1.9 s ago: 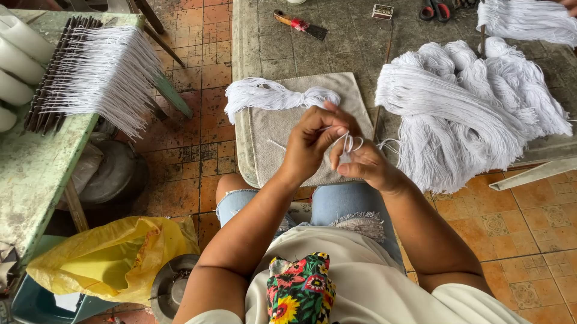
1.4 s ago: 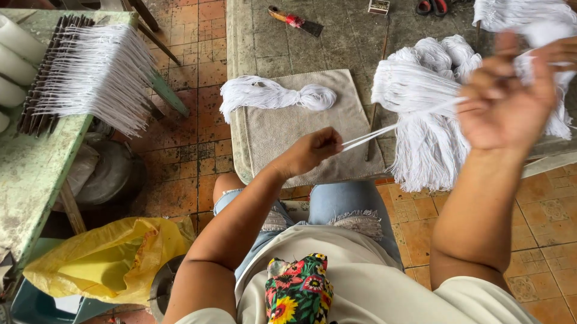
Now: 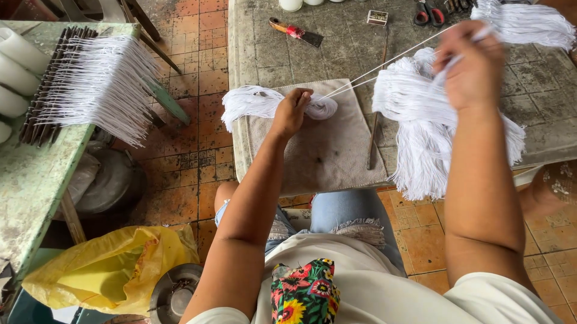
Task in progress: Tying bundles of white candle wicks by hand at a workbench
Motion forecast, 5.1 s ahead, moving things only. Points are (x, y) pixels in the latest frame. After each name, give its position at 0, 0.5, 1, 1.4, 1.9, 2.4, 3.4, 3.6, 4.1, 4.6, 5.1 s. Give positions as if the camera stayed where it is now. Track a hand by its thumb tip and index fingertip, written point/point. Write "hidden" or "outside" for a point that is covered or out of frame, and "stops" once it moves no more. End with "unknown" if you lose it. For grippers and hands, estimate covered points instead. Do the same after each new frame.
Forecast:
thin looped bunch of white wick strands: (451, 63) (366, 97) (422, 141) (416, 141) (391, 124) (444, 70) (353, 91) (335, 128) (347, 99) (350, 104) (347, 120)
left hand: (308, 93)/(312, 92) (351, 102)/(367, 83) (272, 134)/(265, 140) (277, 139)/(272, 138) (294, 145)/(290, 145) (242, 104)/(239, 102) (323, 101)/(320, 101) (332, 117)/(332, 111) (312, 96)/(312, 93) (320, 101)/(317, 103) (326, 101)/(323, 98)
right hand: (448, 35)/(453, 34) (343, 108)/(347, 109) (435, 121)/(435, 127) (444, 124)/(441, 127) (396, 97)/(397, 101) (464, 23)/(461, 22) (330, 93)/(326, 91) (323, 103)/(311, 108) (323, 99)/(323, 99) (321, 99)/(327, 97) (350, 84)/(345, 92)

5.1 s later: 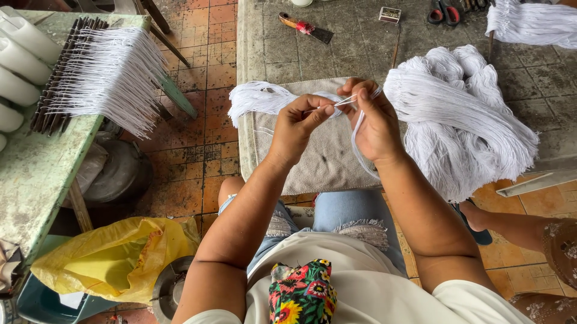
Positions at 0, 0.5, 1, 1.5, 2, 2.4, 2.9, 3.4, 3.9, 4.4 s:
thin looped bunch of white wick strands: (357, 126) (340, 124) (389, 113) (372, 82) (344, 102) (343, 104) (344, 103) (346, 104) (347, 105) (353, 101)
left hand: (336, 106)/(333, 103) (343, 128)/(345, 127) (337, 138)/(334, 140) (317, 104)/(319, 100) (322, 117)/(322, 110) (324, 113)/(321, 109) stops
right hand: (362, 90)/(356, 97) (318, 155)/(305, 116) (525, 34)/(498, 19) (349, 84)/(345, 80) (331, 113)/(329, 107) (329, 111)/(328, 106) (329, 111)/(330, 107) (329, 111)/(330, 108) (329, 109)/(332, 110) (336, 104)/(337, 108)

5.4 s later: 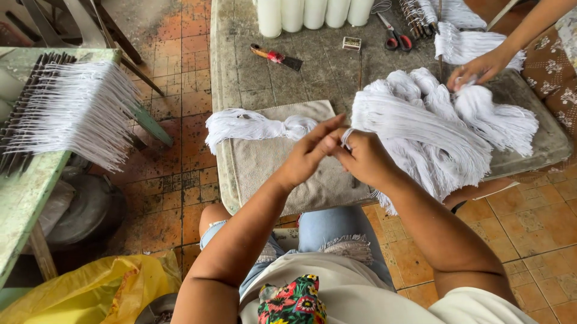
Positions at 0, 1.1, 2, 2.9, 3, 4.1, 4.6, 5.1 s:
thin looped bunch of white wick strands: (346, 139) (408, 169) (396, 162) (368, 127) (331, 130) (345, 165) (332, 147) (337, 149)
left hand: (337, 132)/(346, 115) (276, 141)/(277, 140) (269, 164)/(266, 167) (278, 132)/(287, 121) (302, 123)/(316, 114) (315, 161)/(318, 157) (297, 143)/(299, 141) (304, 147)/(303, 146)
right hand: (329, 142)/(328, 147) (422, 139)/(419, 143) (404, 145)/(405, 147) (342, 128)/(342, 125) (306, 135)/(309, 104) (301, 156)/(295, 160) (307, 148)/(306, 147) (313, 145)/(314, 145)

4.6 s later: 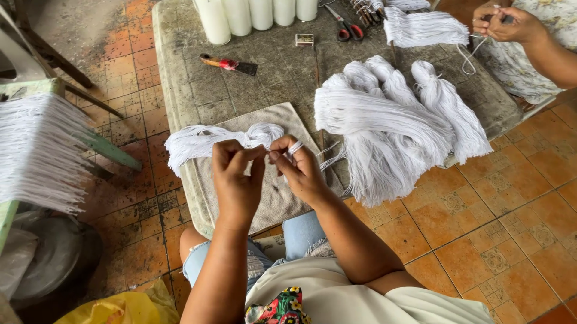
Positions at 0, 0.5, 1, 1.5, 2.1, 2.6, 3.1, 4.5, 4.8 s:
thin looped bunch of white wick strands: (296, 149) (301, 150) (291, 157) (289, 163) (275, 175) (311, 164) (291, 152) (293, 162) (313, 151)
left hand: (259, 151)/(260, 149) (267, 154)/(266, 153) (275, 154)/(275, 150) (273, 155)/(273, 151) (266, 152)/(267, 149) (280, 170)/(282, 164) (278, 162)/(289, 165) (281, 171)/(283, 181) (268, 179)/(273, 173)
right hand: (271, 154)/(270, 153) (277, 150)/(277, 150) (303, 135)/(298, 149) (295, 147)/(295, 160) (258, 206)/(256, 197) (300, 142)/(301, 90) (266, 187)/(269, 119) (276, 183)/(274, 123) (330, 133)/(334, 96)

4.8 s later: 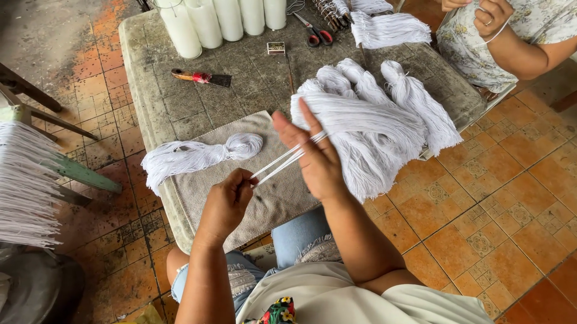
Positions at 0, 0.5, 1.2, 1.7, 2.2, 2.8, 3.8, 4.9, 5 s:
thin looped bunch of white wick strands: (290, 157) (405, 120) (293, 165) (295, 166) (294, 167) (304, 166) (295, 165) (292, 164) (290, 163)
left hand: (248, 189)/(254, 182) (227, 169)/(233, 163) (236, 153)/(229, 142) (236, 154)/(229, 144) (236, 154)/(229, 144) (237, 154)/(229, 145) (240, 152)/(237, 150) stops
right hand: (303, 138)/(304, 102) (421, 101)/(453, 72) (248, 145)/(255, 125) (251, 145)/(257, 127) (250, 146)/(255, 128) (280, 131)/(280, 122) (255, 153)/(248, 137) (238, 158)/(243, 149) (241, 156)/(246, 151)

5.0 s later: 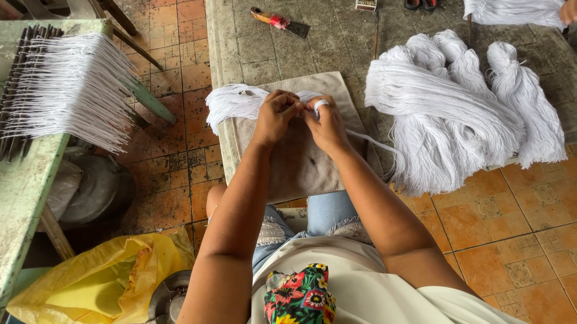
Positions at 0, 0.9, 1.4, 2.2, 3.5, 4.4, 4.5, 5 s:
thin looped bunch of white wick strands: (350, 132) (348, 112) (446, 82) (409, 140) (405, 141) (366, 111) (361, 117) (347, 131)
left hand: (301, 105)/(299, 108) (298, 97)/(301, 99) (295, 95)/(296, 95) (287, 133)/(283, 139) (254, 138)/(250, 139) (274, 111)/(278, 102) (313, 115)/(323, 98) (314, 125)/(312, 124)
right hand: (302, 112)/(307, 108) (348, 92)/(349, 93) (421, 80)/(416, 82) (419, 136)/(421, 141) (417, 128)/(418, 129) (382, 96)/(379, 92) (328, 112)/(323, 92) (319, 120)/(327, 94)

